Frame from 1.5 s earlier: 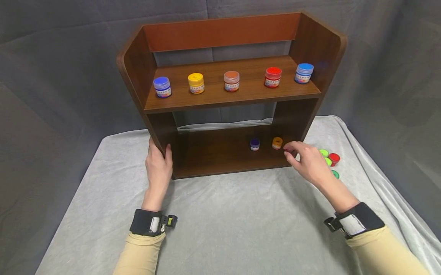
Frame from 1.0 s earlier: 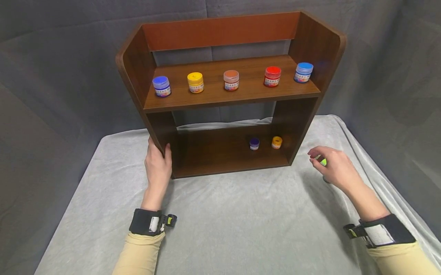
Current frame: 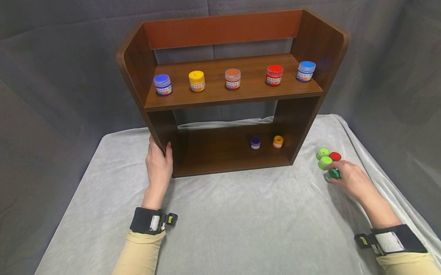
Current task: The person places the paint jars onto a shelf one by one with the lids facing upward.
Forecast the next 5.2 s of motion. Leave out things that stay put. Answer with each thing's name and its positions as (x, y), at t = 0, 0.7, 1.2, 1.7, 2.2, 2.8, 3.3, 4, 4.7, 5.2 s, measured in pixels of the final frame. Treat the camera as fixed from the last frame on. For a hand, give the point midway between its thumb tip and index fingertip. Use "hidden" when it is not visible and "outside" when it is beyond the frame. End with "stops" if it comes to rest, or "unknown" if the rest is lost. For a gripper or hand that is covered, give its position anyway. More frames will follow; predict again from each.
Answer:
dark green paint jar: (332, 175) (328, 173) (320, 170) (312, 168) (300, 165) (290, 163) (281, 161) (266, 158) (255, 155) (248, 154)
right hand: (322, 173) (319, 171) (313, 167) (307, 167) (297, 165) (286, 162) (277, 160) (263, 157) (253, 153) (245, 153)

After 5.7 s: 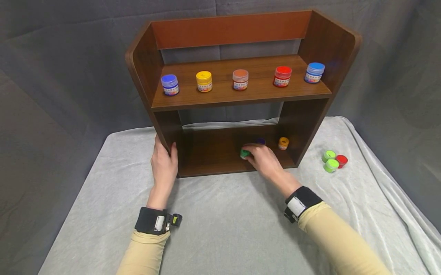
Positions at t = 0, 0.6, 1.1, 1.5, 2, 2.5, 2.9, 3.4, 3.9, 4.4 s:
dark green paint jar: (245, 154) (238, 151) (238, 151) (237, 149) (239, 146) stops
right hand: (243, 153) (237, 151) (237, 151) (236, 149) (238, 146) (238, 145) (238, 144) (239, 142) (246, 139) (261, 143)

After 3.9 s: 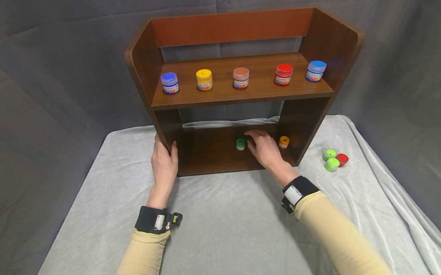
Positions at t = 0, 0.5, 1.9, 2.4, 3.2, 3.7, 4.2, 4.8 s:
light green paint jar: (332, 164) (332, 164) (332, 164) (331, 165) (329, 165) (327, 164) (315, 162) (292, 157)
right hand: (246, 138) (261, 142) (323, 157) (326, 161) (324, 163) (320, 163) (309, 161) (287, 156)

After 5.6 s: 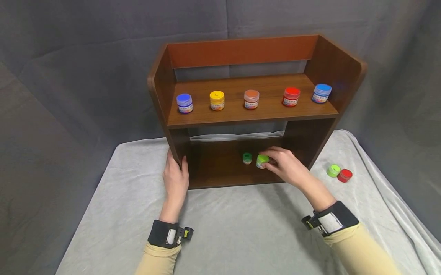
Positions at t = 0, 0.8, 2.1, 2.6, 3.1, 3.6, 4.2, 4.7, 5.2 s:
light green paint jar: (263, 161) (241, 157) (226, 157) stops
right hand: (260, 159) (239, 156) (226, 156) (226, 158) (226, 159) (226, 160) (227, 157) (233, 154) (253, 159)

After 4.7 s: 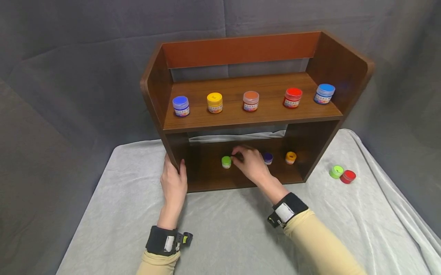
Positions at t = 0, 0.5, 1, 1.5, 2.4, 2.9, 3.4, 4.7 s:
light green paint jar: (336, 172) (336, 172) (336, 172) (336, 172) (335, 171) (332, 170) (326, 172) (325, 175)
right hand: (233, 156) (253, 162) (285, 169) (307, 175) (327, 170) (326, 167) (320, 168) (319, 173)

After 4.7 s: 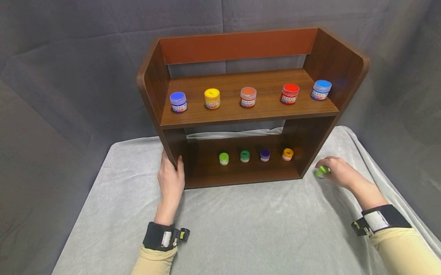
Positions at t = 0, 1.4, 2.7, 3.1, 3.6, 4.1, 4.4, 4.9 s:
light green paint jar: (321, 172) (311, 175) (272, 166) (260, 164) (245, 164) (232, 166) (225, 164) (220, 161)
right hand: (316, 169) (303, 173) (268, 165) (257, 162) (244, 162) (232, 164) (226, 163) (221, 159)

